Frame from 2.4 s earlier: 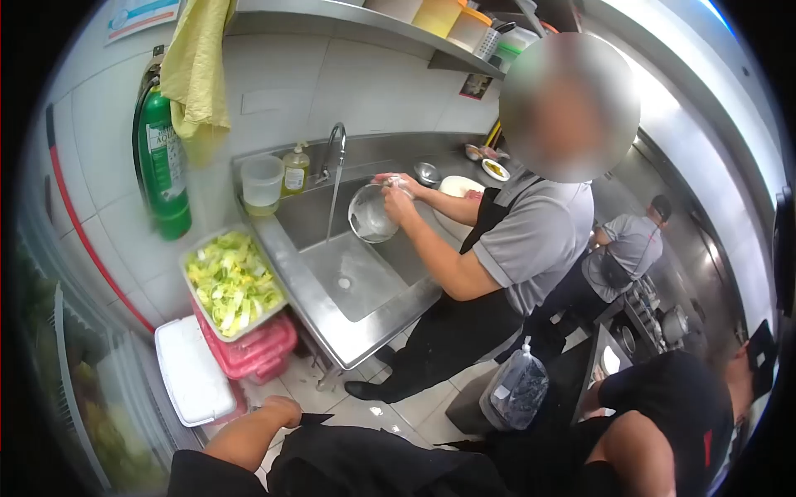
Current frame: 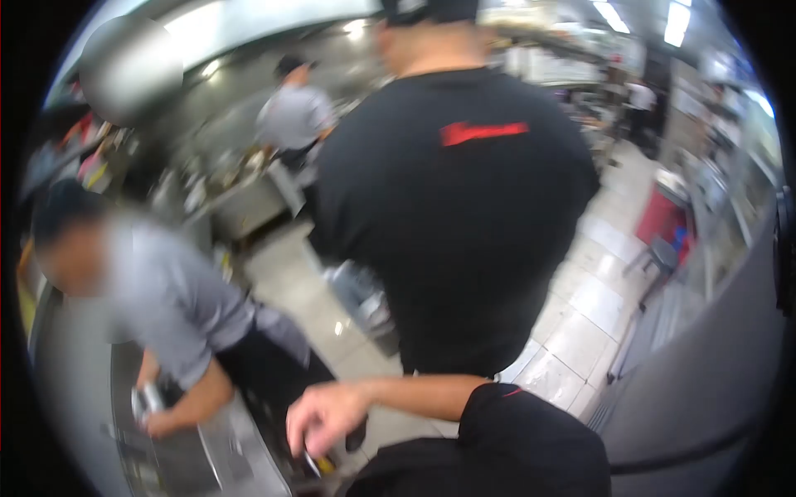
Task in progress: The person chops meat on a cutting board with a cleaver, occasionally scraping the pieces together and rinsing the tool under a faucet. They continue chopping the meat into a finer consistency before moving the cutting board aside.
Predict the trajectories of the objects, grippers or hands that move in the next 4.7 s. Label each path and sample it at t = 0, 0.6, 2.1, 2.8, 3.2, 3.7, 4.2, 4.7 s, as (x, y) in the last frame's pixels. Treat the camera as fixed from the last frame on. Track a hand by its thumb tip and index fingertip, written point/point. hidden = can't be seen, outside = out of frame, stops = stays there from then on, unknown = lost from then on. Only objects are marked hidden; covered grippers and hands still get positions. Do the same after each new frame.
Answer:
steel cleaver: hidden (349, 439) (256, 237) (256, 277) (254, 284) (255, 310) (257, 335) (274, 346)
small steel bowl: hidden (392, 168) (392, 168) (395, 168) (258, 198) (145, 301) (165, 376) (232, 407)

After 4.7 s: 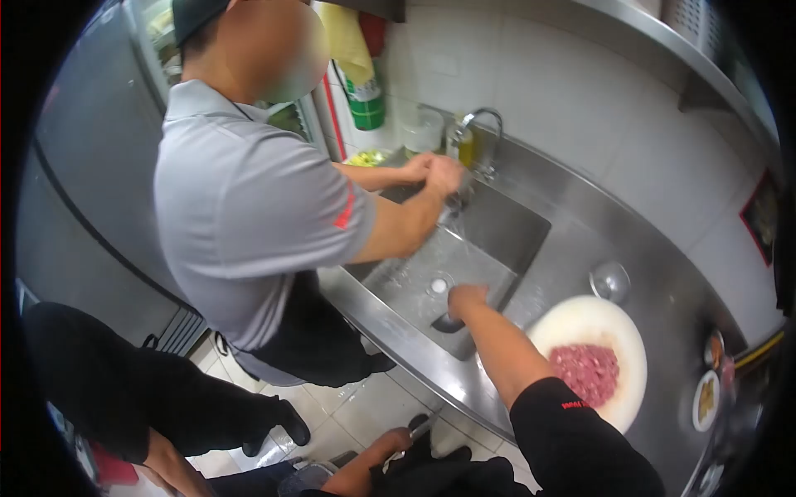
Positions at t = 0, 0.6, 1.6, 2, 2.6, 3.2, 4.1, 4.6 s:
steel cleaver: (424, 425) (384, 426) (453, 385) (407, 373) (512, 341) (569, 333) (616, 345) (610, 371)
small steel bowl: (450, 319) (426, 323) (426, 323) (426, 323) hidden hidden hidden hidden
small steel bowl: (609, 281) (611, 286) (551, 270) (458, 308) (431, 323) stops
left hand: (411, 442)/(408, 441) (351, 433)/(350, 427) (422, 426)/(423, 424) (385, 416)/(385, 417) (473, 361)/(474, 359) (534, 374)/(535, 359) (551, 396)/(591, 359) (555, 398)/(591, 370)
right hand: (458, 310)/(457, 300) (597, 262)/(610, 257) (577, 265)/(577, 251) (472, 287)/(472, 282) (608, 437)/(635, 425) (569, 400)/(616, 336) (609, 405)/(634, 390) (614, 409)/(639, 394)

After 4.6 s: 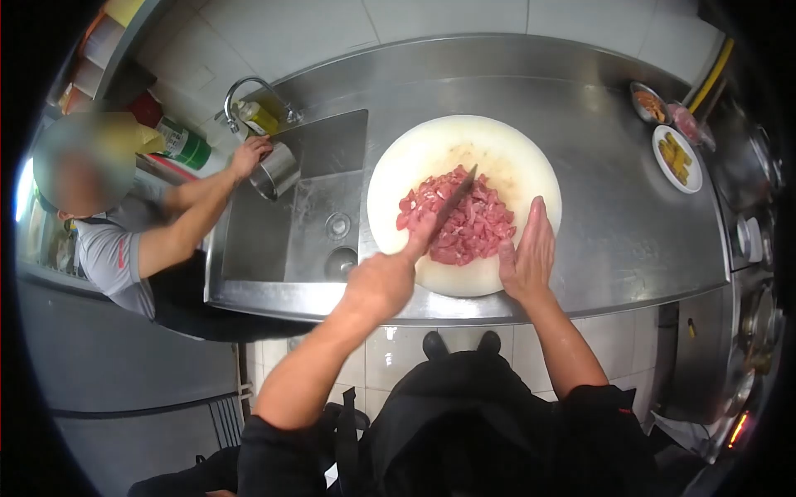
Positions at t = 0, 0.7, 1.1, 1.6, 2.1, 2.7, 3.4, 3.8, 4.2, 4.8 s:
steel cleaver: (450, 206) (467, 190) (455, 212) (456, 231) (445, 221) (438, 196) (450, 211) (447, 190) (436, 176) (421, 193)
left hand: (397, 274)/(425, 221) (408, 272)/(435, 219) (403, 268)/(429, 218) (390, 296)/(426, 242) (394, 277)/(426, 224) (368, 254)/(408, 208) (383, 254)/(420, 213) (378, 241)/(411, 196) (355, 248)/(395, 208) (360, 246)/(400, 207)
right hand: (501, 240)/(537, 202) (503, 239)/(540, 202) (505, 238)/(540, 200) (509, 234)/(538, 203) (519, 241)/(546, 201) (506, 228)/(544, 198) (519, 230)/(550, 201) (515, 226)/(547, 199) (518, 227)/(547, 202) (543, 253)/(571, 210)

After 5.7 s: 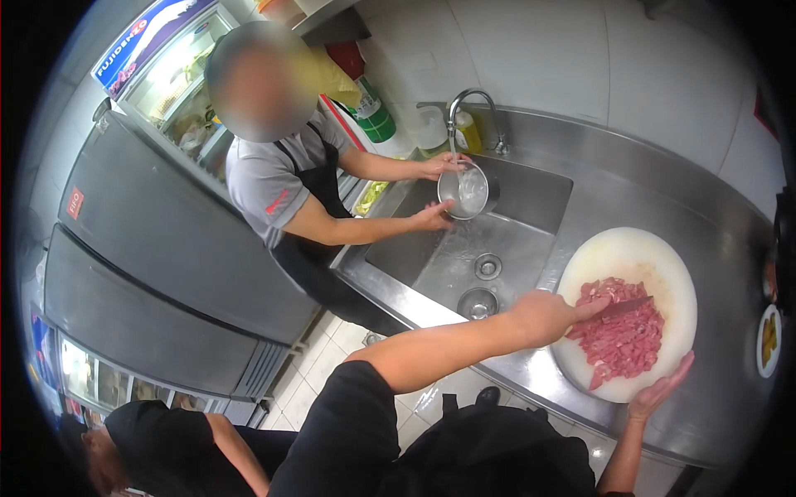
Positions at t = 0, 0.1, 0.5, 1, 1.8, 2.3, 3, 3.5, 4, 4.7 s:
steel cleaver: (618, 309) (630, 299) (609, 314) (592, 259) (628, 268) (619, 310) (625, 287) (637, 281) (619, 300) (633, 305)
pile of chopped raw meat: (618, 332) (618, 332) (618, 332) (611, 311) (620, 313) stops
left hand: (557, 322)/(605, 304) (560, 322)/(603, 302) (546, 322)/(595, 309) (545, 284)/(573, 249) (562, 315)/(601, 277) (578, 336)/(622, 306) (586, 308)/(622, 279) (583, 315)/(625, 279) (577, 333)/(614, 288) (588, 332)/(618, 294)
right hand: (667, 379)/(690, 354) (658, 379)/(688, 353) (594, 392)/(654, 349) (580, 369)/(646, 321) (618, 350)/(666, 331) unknown

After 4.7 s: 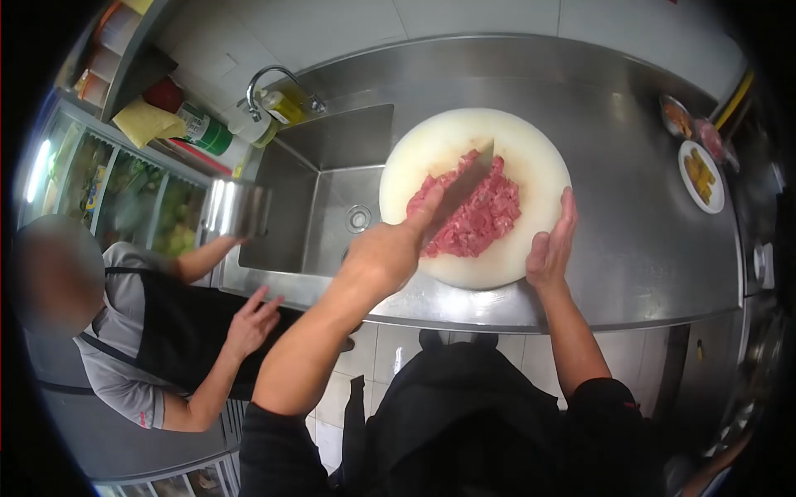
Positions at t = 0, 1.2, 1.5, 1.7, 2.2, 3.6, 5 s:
steel cleaver: (458, 193) (476, 183) (489, 211) (481, 179) (473, 195) (481, 204) (489, 204)
left hand: (415, 242)/(433, 189) (419, 255)/(447, 207) (423, 261)/(453, 218) (416, 254)/(451, 202) (412, 258)/(444, 205) (422, 252)/(453, 204) (440, 252)/(473, 202)

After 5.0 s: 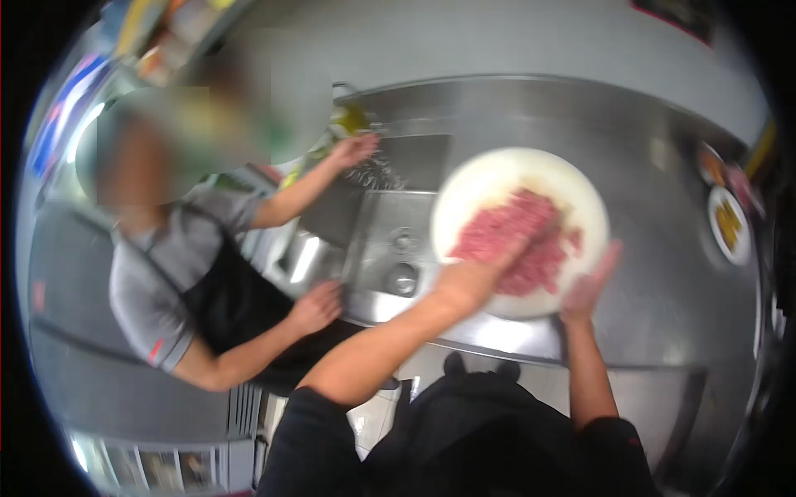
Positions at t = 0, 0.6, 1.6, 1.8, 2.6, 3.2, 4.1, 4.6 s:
steel cleaver: (532, 239) (510, 219) (484, 209) (468, 216) (460, 214) (494, 204) (517, 218) (515, 206)
pile of chopped raw meat: (515, 242) (515, 242) (515, 242) (515, 242) (499, 214) (510, 229) stops
left hand: (483, 278)/(518, 236) (456, 263)/(486, 217) (432, 263)/(457, 226) (424, 250)/(444, 213) (439, 241)/(441, 209) (460, 258)/(479, 206) (500, 261)/(510, 213) (501, 263)/(507, 210)
right hand: (583, 278)/(614, 246) (568, 266)/(602, 238) (566, 265)/(599, 238) (554, 267)/(595, 238) (466, 230)/(519, 198) (583, 239)/(608, 219) (591, 242)/(610, 218) (593, 240)/(610, 219)

